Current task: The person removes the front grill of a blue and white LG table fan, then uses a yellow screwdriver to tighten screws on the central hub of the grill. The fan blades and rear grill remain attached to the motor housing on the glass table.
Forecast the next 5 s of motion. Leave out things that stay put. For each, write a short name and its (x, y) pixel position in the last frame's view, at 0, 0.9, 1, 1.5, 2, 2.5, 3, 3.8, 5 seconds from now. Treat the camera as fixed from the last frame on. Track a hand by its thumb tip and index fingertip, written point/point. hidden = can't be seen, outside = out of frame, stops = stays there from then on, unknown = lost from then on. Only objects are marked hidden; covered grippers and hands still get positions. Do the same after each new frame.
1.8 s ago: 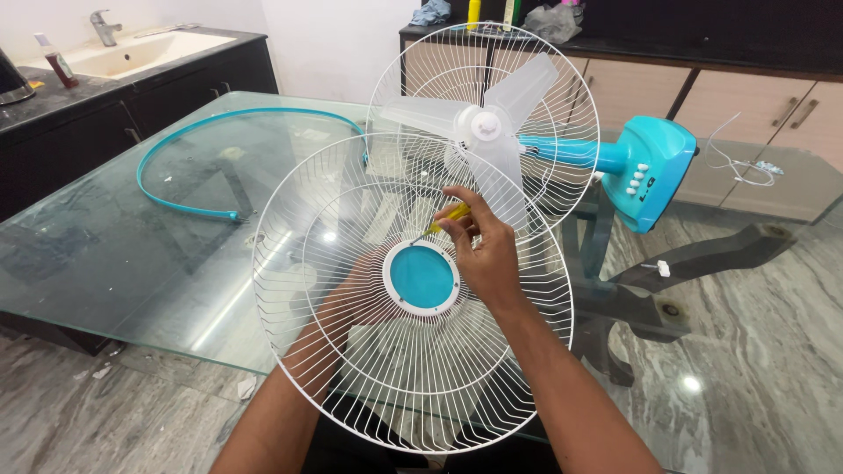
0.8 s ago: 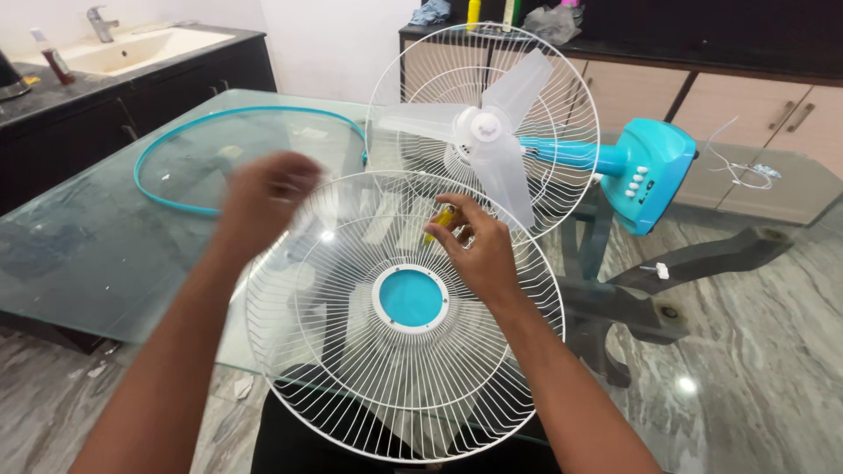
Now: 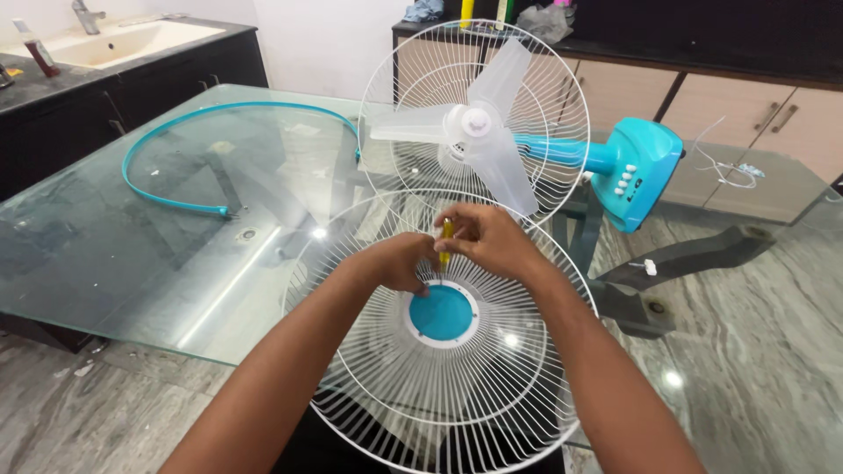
white wire front grill with blue hub: (440, 316) (429, 300) (429, 300) (429, 300) (393, 277) (345, 251) (345, 232) (352, 236) (355, 238)
yellow screwdriver: (445, 246) (442, 243) (439, 244) (446, 262) (404, 238) (361, 214) (369, 199) (367, 195) (366, 178)
blue and white table fan body: (520, 142) (520, 142) (520, 142) (533, 135) (543, 139) (567, 150) (598, 164) (546, 137) (546, 137)
left hand: (423, 298)/(438, 271) (432, 293)/(437, 256) (443, 273)/(440, 260) (436, 272)/(433, 272) (387, 273)/(394, 242) (344, 248)/(352, 216) (349, 232)/(357, 203) (363, 213)/(373, 215) (365, 200)/(366, 197)
right hand: (438, 249)/(437, 228) (429, 246)/(441, 229) (426, 247)/(443, 232) (626, 166)/(710, 163) (664, 195)/(701, 196) (706, 220)/(748, 228) (745, 245)/(803, 260) (365, 194)/(363, 182) (383, 184)/(384, 170)

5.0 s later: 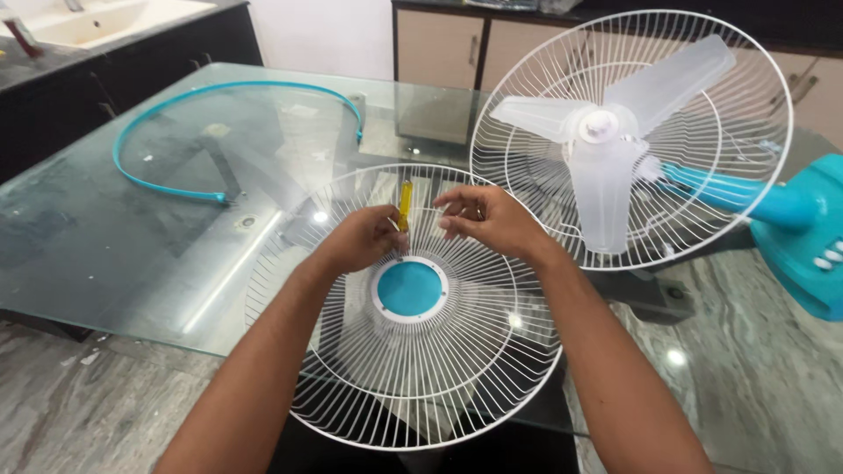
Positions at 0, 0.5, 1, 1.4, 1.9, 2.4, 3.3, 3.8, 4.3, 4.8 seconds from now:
white wire front grill with blue hub: (408, 292) (408, 292) (408, 292) (408, 292) (410, 293) (408, 298) (409, 299) (404, 304) (405, 306) (406, 310)
yellow screwdriver: (404, 211) (434, 235) (417, 239) (416, 234) (406, 230) (413, 227) (425, 240) (420, 240) stops
left hand: (406, 238)/(404, 232) (422, 262)/(429, 243) (402, 277)/(423, 248) (277, 202)/(286, 202) (308, 220)/(326, 190) (385, 223)/(399, 204) (403, 279)/(411, 254) (401, 278)/(407, 261) (399, 282)/(402, 265) (402, 287)/(406, 266)
right hand: (437, 227)/(432, 206) (432, 242)/(435, 231) (415, 241)/(417, 230) (412, 238)/(413, 224) (402, 238)/(405, 219) (408, 230)/(412, 213) (417, 252)/(418, 228) (413, 250)/(410, 211) (411, 243)/(412, 217) (409, 234)/(402, 211)

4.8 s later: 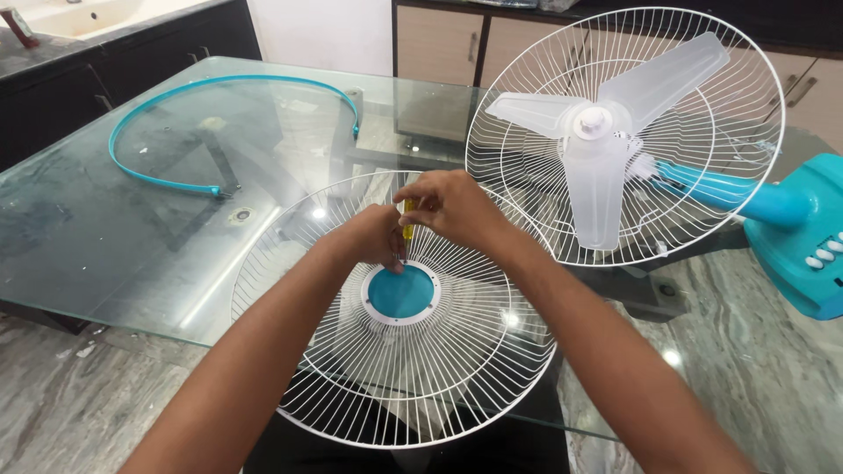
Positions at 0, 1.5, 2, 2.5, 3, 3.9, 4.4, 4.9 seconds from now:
white wire front grill with blue hub: (399, 295) (401, 255) (397, 258) (392, 248) (386, 242) stops
yellow screwdriver: (408, 221) (420, 207) (417, 208) (405, 186) (399, 183) (399, 192) stops
left hand: (396, 273)/(401, 252) (403, 239)/(417, 223) (410, 253)/(419, 242) (404, 240)/(410, 231) (400, 235)/(403, 227) stops
right hand: (403, 219)/(397, 196) (422, 219)/(417, 198) (421, 220)/(426, 205) (411, 201)/(405, 171) (404, 201)/(399, 170) (401, 206)/(395, 177) (412, 198)/(405, 178) (411, 198)/(406, 180)

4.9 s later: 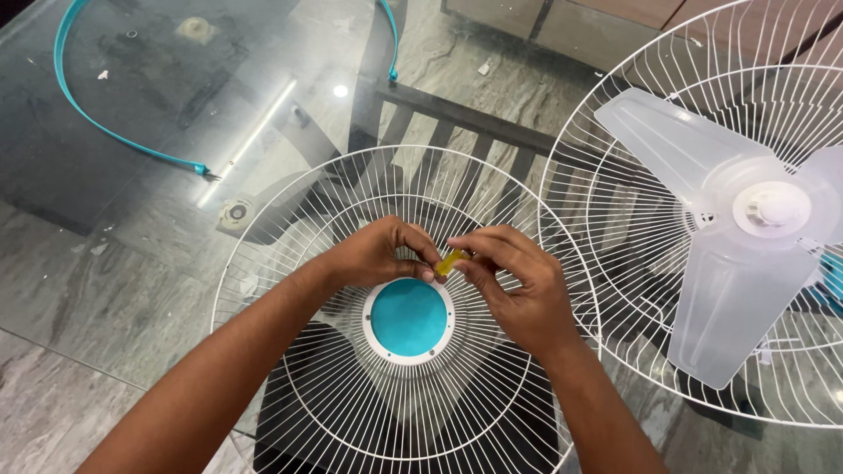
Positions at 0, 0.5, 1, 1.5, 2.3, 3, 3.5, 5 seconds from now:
right hand: (455, 272)/(450, 245) (457, 269)/(458, 249) (458, 275)/(449, 258) (455, 283)/(449, 270) (457, 281)/(451, 267) (454, 285)/(451, 268) (459, 276)/(455, 262) (453, 286)/(453, 271)

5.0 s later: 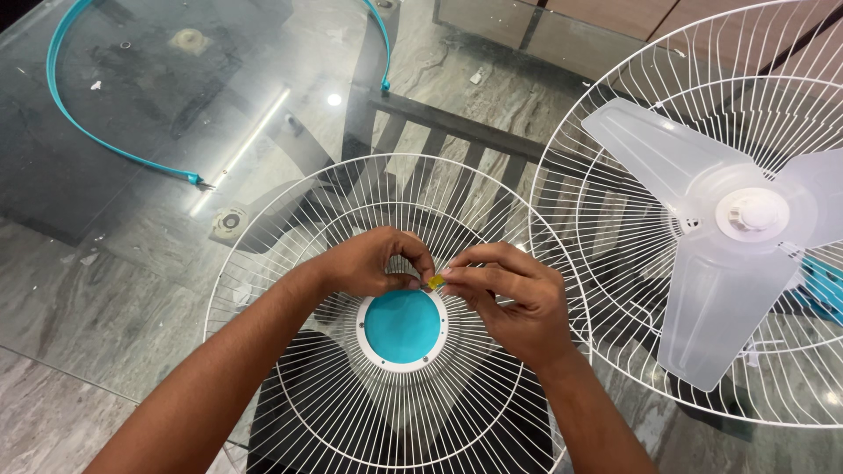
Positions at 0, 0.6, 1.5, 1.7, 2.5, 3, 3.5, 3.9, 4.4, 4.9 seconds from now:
yellow screwdriver: (436, 282) (442, 276) (438, 278) (435, 279) (496, 262) (505, 268) (526, 264) (640, 339) outside outside
left hand: (417, 292)/(430, 282) (417, 291)/(430, 281) (416, 292)/(430, 281) (416, 292)/(430, 281) (417, 297)/(425, 286) (418, 294)/(424, 282) (429, 246)/(432, 244) (585, 292)/(587, 272) outside outside
right hand: (445, 292)/(444, 276) (459, 278)/(446, 265) (455, 279)/(444, 271) (449, 286)/(442, 276) (500, 245)/(505, 222) (461, 264)/(467, 247) (478, 255)/(488, 232) (591, 307)/(603, 292) outside outside/(776, 472)

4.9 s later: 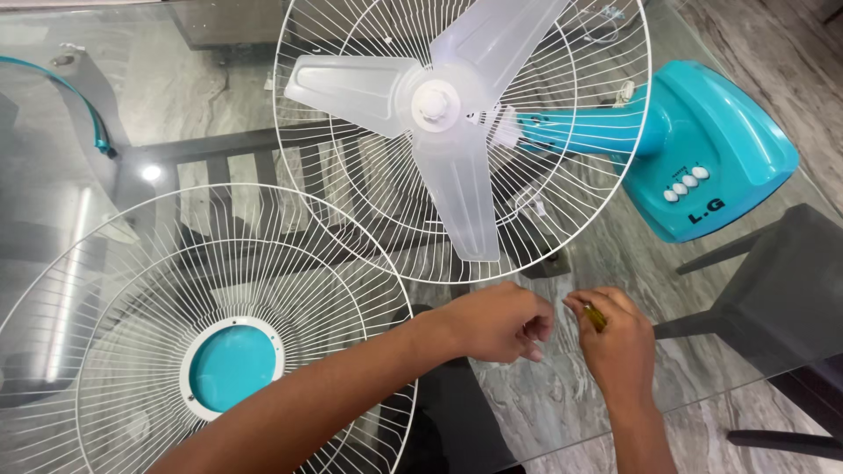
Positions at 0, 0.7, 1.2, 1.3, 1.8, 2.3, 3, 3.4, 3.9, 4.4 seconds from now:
white wire front grill with blue hub: (232, 369) (232, 369) (233, 352) (228, 355) (215, 360) (223, 354) (231, 357) stops
yellow screwdriver: (593, 316) (668, 304) (396, 294) (353, 277) (288, 283) (275, 292) (203, 283) (189, 288) (190, 283) (195, 282)
left hand: (536, 365)/(534, 340) (427, 298)/(431, 289) (226, 315)/(237, 307) (216, 319)/(224, 310) (168, 353)/(155, 344) (208, 324)/(206, 310) (220, 338)/(219, 304) (224, 340)/(213, 313) (227, 338)/(217, 314) (226, 335)/(222, 315)
right hand: (570, 304)/(575, 295) (637, 251)/(635, 255) (390, 235)/(350, 203) (326, 245)/(304, 214) (244, 315)/(247, 278) (246, 323)/(253, 298) (200, 315)/(180, 267) (184, 304)/(178, 268) (180, 310)/(184, 262) (176, 308)/(190, 261)

